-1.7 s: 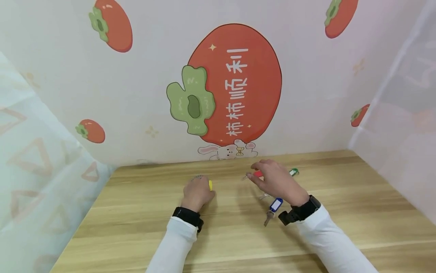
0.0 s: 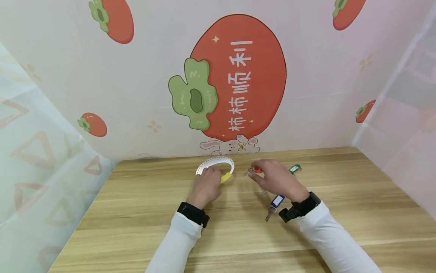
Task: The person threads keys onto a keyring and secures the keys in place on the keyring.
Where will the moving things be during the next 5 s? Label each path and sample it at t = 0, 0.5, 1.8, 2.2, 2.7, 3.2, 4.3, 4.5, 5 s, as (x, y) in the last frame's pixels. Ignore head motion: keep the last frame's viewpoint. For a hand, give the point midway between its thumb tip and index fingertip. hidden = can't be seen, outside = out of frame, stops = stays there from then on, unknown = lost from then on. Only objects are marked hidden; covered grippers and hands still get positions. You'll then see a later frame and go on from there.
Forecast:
metal key organizer ring with yellow grip: (215, 170) (231, 166) (236, 168) (231, 172) (231, 173) (231, 174) (230, 173) (229, 174) (226, 177)
left hand: (214, 184) (225, 181) (234, 171) (233, 172) (232, 172) (229, 172) (229, 172) (227, 175) (223, 180)
right hand: (247, 172) (248, 163) (250, 165) (244, 169) (242, 169) (241, 170) (240, 171) (239, 172) (255, 169)

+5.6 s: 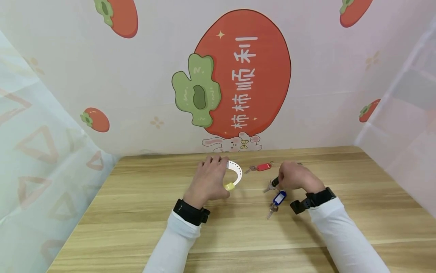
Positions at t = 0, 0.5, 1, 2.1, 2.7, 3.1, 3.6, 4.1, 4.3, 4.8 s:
key with blue tag: (278, 201) (278, 201) (275, 199) (264, 179) (260, 175) (258, 173) stops
right hand: (277, 189) (282, 191) (276, 182) (263, 168) (259, 162) (259, 160) (258, 160) (257, 160) stops

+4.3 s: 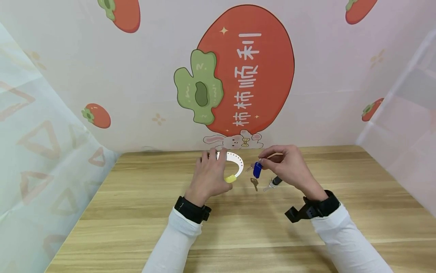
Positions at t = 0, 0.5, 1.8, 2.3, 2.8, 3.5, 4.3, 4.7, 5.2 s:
key with blue tag: (257, 173) (259, 171) (266, 158) (269, 162) (265, 174) stops
right hand: (257, 161) (256, 158) (264, 143) (257, 145) (249, 163) (249, 162) (249, 164) stops

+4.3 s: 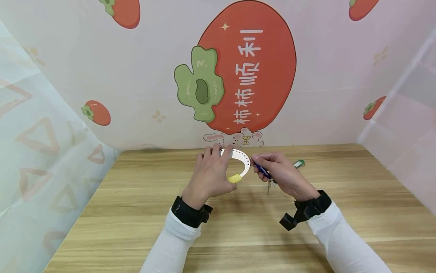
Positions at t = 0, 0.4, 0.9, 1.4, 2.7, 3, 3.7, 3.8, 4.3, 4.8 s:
right hand: (249, 162) (248, 163) (249, 165) (250, 167) (249, 167) (249, 167) (249, 167) (249, 166) (250, 167) (249, 172)

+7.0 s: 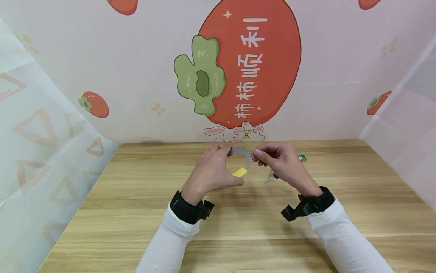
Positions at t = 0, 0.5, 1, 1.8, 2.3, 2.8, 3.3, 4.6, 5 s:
key with blue tag: (272, 175) (269, 175) (267, 175) (251, 178) (248, 178) (251, 177) (254, 177) (251, 179) (255, 178)
right hand: (252, 156) (249, 156) (249, 163) (248, 166) (248, 166) (249, 166) (251, 166) stops

